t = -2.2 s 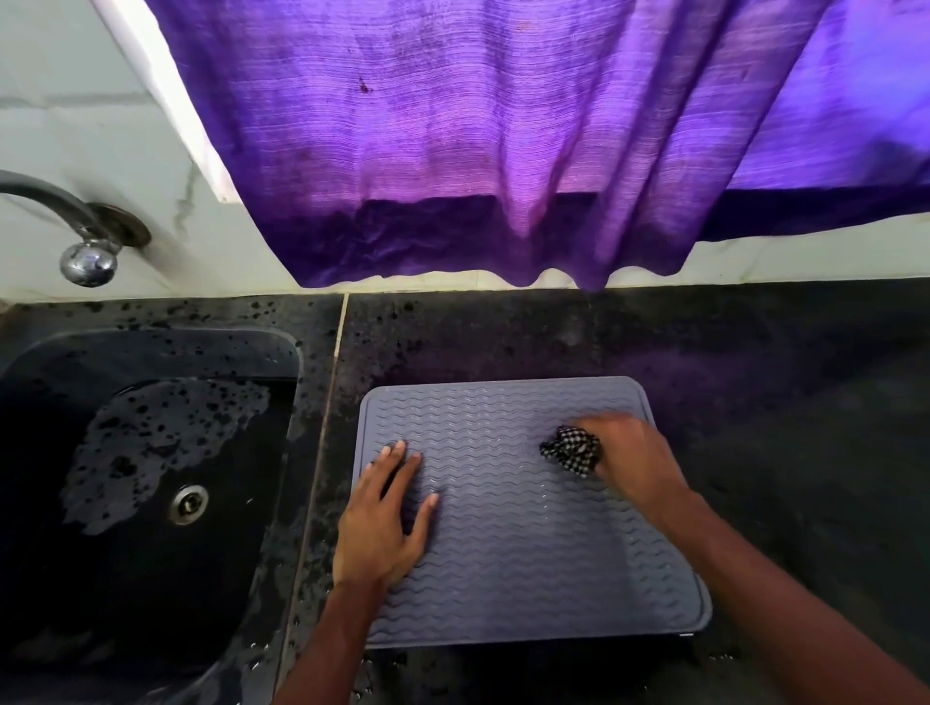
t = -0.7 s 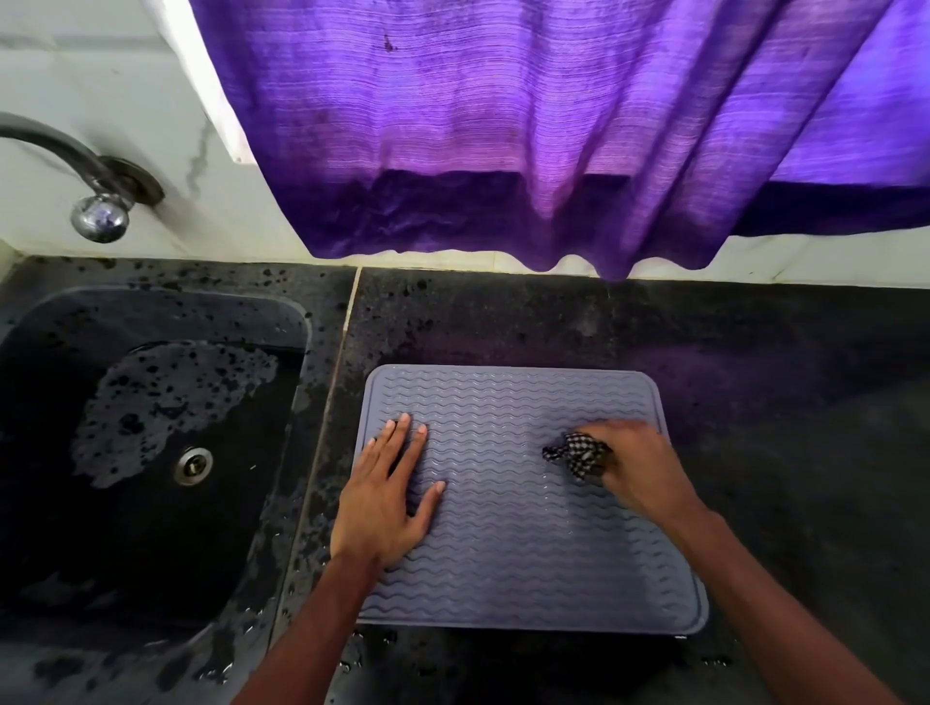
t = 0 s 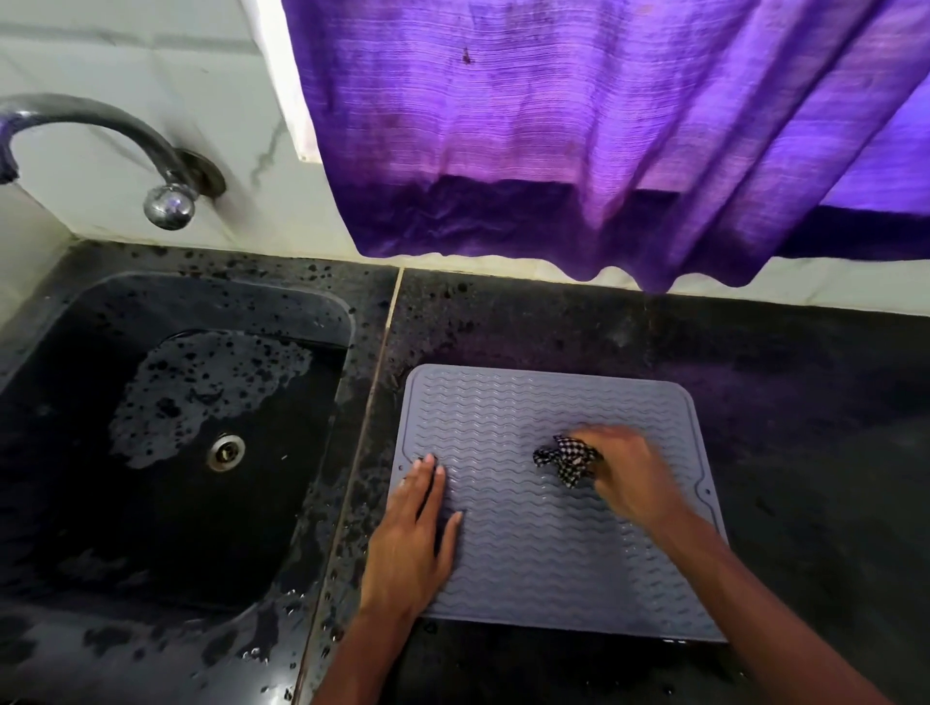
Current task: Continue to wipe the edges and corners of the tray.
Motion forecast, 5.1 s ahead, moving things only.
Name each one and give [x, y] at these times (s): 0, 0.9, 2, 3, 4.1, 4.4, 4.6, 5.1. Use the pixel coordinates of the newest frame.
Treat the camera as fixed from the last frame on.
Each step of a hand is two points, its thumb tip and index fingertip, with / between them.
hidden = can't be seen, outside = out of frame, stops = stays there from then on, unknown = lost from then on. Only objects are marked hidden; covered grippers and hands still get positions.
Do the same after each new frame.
black and white checkered cloth: [570, 458] [425, 441] [677, 447] [676, 456] [549, 442] [528, 444] [483, 440] [446, 435]
left hand: [456, 513]/[438, 468] [455, 516]/[439, 474] [466, 492]/[444, 450] [451, 509]/[421, 469] [442, 519]/[420, 481] [444, 516]/[422, 483] [438, 510]/[419, 482] [398, 525]/[408, 472]
right hand: [591, 468]/[560, 443] [453, 446]/[437, 438] [682, 464]/[676, 431] [680, 472]/[693, 469] [548, 449]/[555, 435] [528, 459]/[537, 446] [484, 455]/[491, 438] [442, 439]/[448, 433]

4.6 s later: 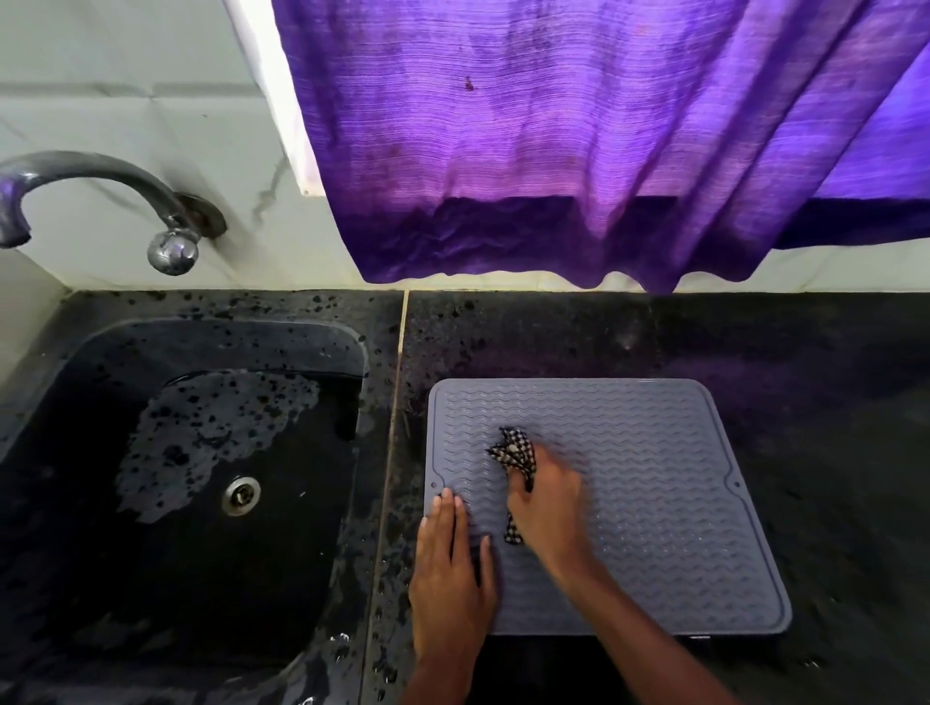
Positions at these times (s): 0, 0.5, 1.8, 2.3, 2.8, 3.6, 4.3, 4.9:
black and white checkered cloth: [514, 456] [477, 456] [731, 458] [681, 472] [583, 479] [549, 479] [469, 484] [624, 478]
left hand: [480, 533]/[453, 506] [438, 553]/[441, 497] [468, 505]/[463, 476] [484, 504]/[469, 483] [485, 502]/[472, 482] [475, 515]/[460, 496] [482, 519]/[442, 475] [472, 518]/[457, 487]
right hand: [517, 472]/[522, 454] [474, 461]/[478, 453] [750, 474]/[740, 447] [692, 485]/[674, 456] [599, 491]/[574, 458] [572, 493]/[538, 459] [490, 495]/[461, 454] [633, 499]/[615, 457]

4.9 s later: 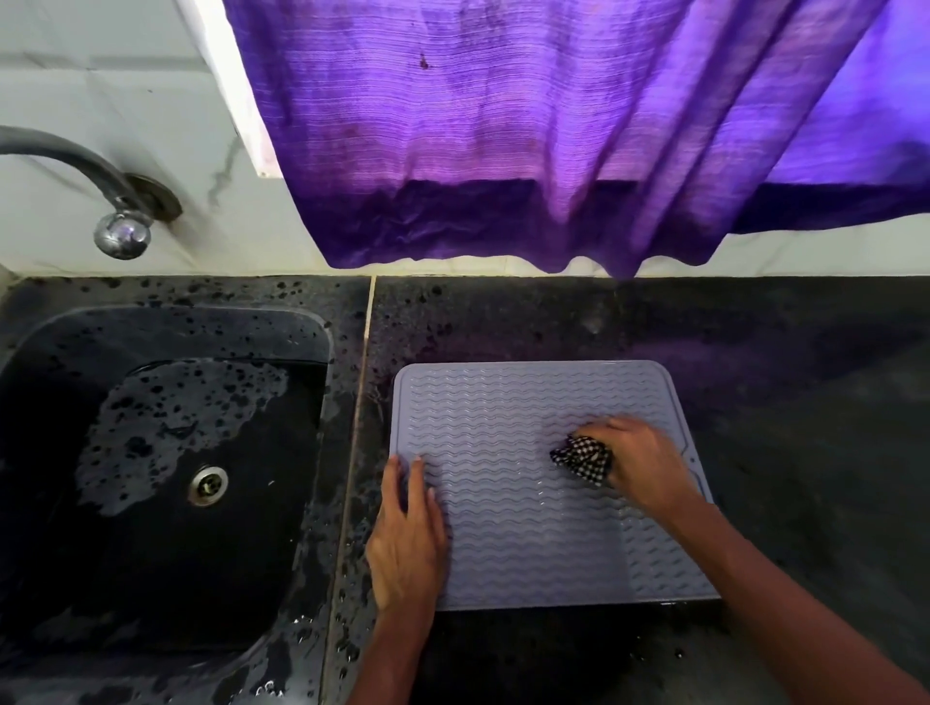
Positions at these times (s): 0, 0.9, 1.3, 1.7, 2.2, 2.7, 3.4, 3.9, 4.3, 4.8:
black and white checkered cloth: [584, 458] [648, 442] [524, 448] [671, 438] [601, 444] [478, 448] [476, 460] [600, 471] [617, 451] [620, 467]
left hand: [436, 500]/[422, 470] [470, 482]/[449, 439] [456, 474]/[446, 437] [460, 476]/[446, 436] [461, 473]/[446, 434] [441, 469]/[425, 432] stops
right hand: [593, 478]/[576, 438] [651, 462]/[653, 436] [529, 464]/[528, 431] [677, 462]/[678, 441] [599, 462]/[606, 436] [473, 455]/[473, 453] [504, 480]/[479, 434] [629, 487]/[585, 456] [658, 484]/[624, 436] [637, 498]/[618, 450]

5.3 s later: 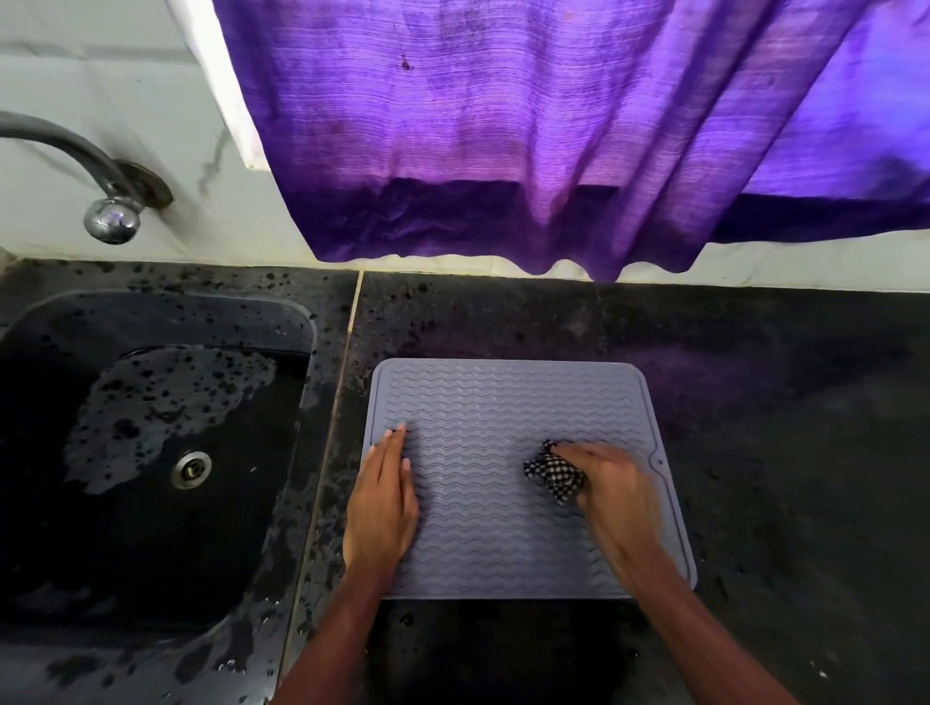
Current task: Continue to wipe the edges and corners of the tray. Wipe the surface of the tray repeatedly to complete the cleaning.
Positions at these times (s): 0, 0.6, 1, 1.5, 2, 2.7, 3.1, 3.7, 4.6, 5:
black and white checkered cloth: [555, 472] [494, 478] [442, 480] [402, 464] [434, 461] [500, 458] [588, 461] [622, 458] [582, 454] [538, 455]
left hand: [403, 458]/[399, 430] [392, 460]/[395, 427] [377, 458]/[380, 424] [376, 456]/[382, 428] [395, 457]/[394, 431] [432, 470]/[416, 432] [444, 476]/[417, 426] stops
right hand: [576, 505]/[555, 454] [506, 496]/[492, 457] [454, 503]/[436, 461] [421, 466]/[396, 437] [445, 471]/[429, 437] [516, 473]/[494, 438] [605, 484]/[588, 443] [636, 483]/[620, 441] [592, 465]/[574, 438] [552, 470]/[531, 437]

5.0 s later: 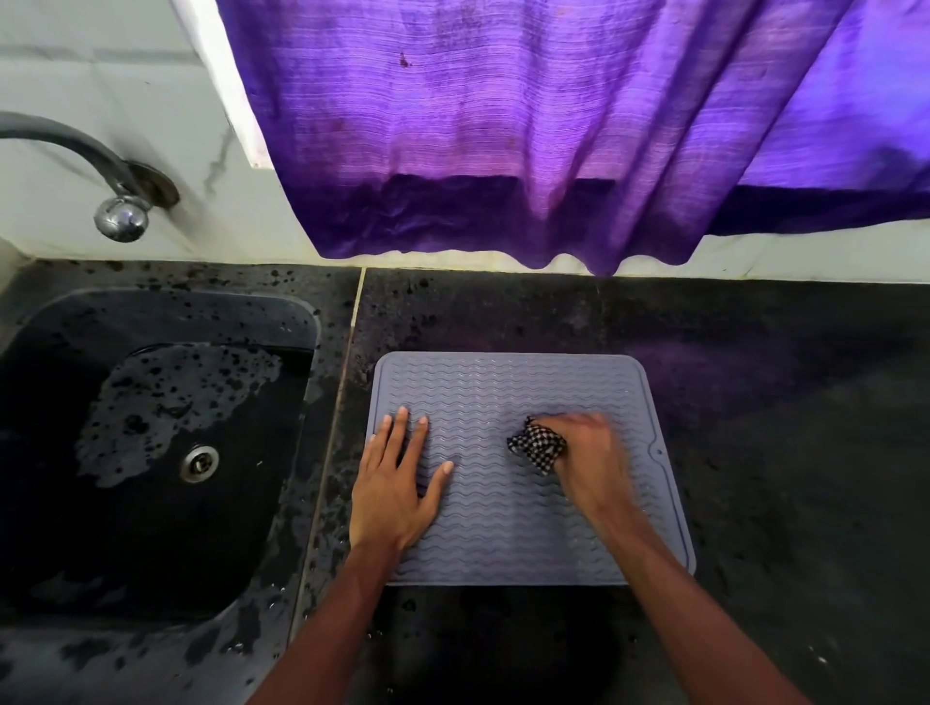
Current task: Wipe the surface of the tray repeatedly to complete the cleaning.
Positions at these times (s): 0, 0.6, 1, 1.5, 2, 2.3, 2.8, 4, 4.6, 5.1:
black and white checkered cloth: [538, 445] [473, 454] [448, 451] [403, 453] [404, 469] [413, 474] [470, 465] [499, 458] [598, 455] [592, 455]
left hand: [445, 463]/[419, 421] [419, 449]/[412, 417] [384, 455]/[389, 410] [375, 471]/[391, 413] [392, 445]/[400, 421] [391, 472]/[388, 422] [403, 456]/[393, 424] [416, 459]/[411, 432] [419, 459]/[411, 432] [437, 459]/[421, 421]
right hand: [552, 459]/[531, 427] [483, 466]/[468, 433] [456, 459]/[443, 429] [409, 449]/[402, 430] [417, 460]/[402, 442] [418, 468]/[409, 443] [470, 474]/[463, 447] [516, 471]/[499, 439] [604, 472]/[590, 438] [598, 472]/[588, 445]

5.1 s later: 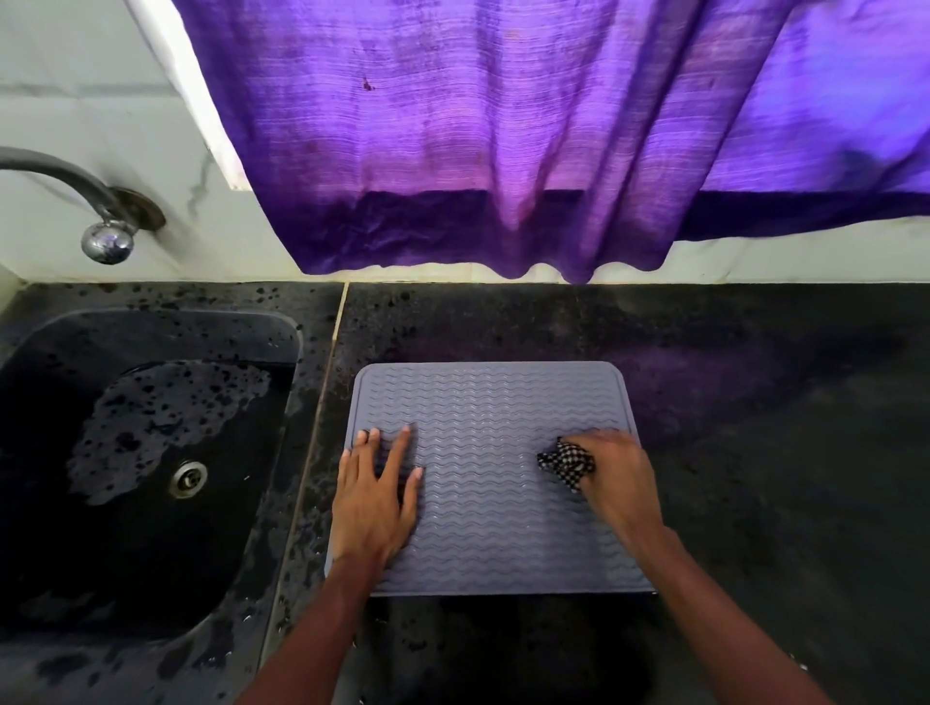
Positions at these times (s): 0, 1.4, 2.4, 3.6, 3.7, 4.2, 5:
black and white checkered cloth: [567, 461] [532, 458] [606, 451] [605, 431] [604, 446] [602, 430] [574, 391]
left hand: [413, 469]/[398, 431] [412, 474]/[401, 433] [413, 473]/[400, 432] [415, 473]/[400, 433] [415, 473]/[400, 433] [415, 472]/[402, 432] [418, 444]/[400, 411]
right hand: [573, 478]/[563, 452] [536, 467]/[527, 441] [614, 462]/[596, 435] [615, 439]/[597, 423] [611, 453]/[597, 436] [614, 436]/[594, 418] [588, 401]/[575, 374]

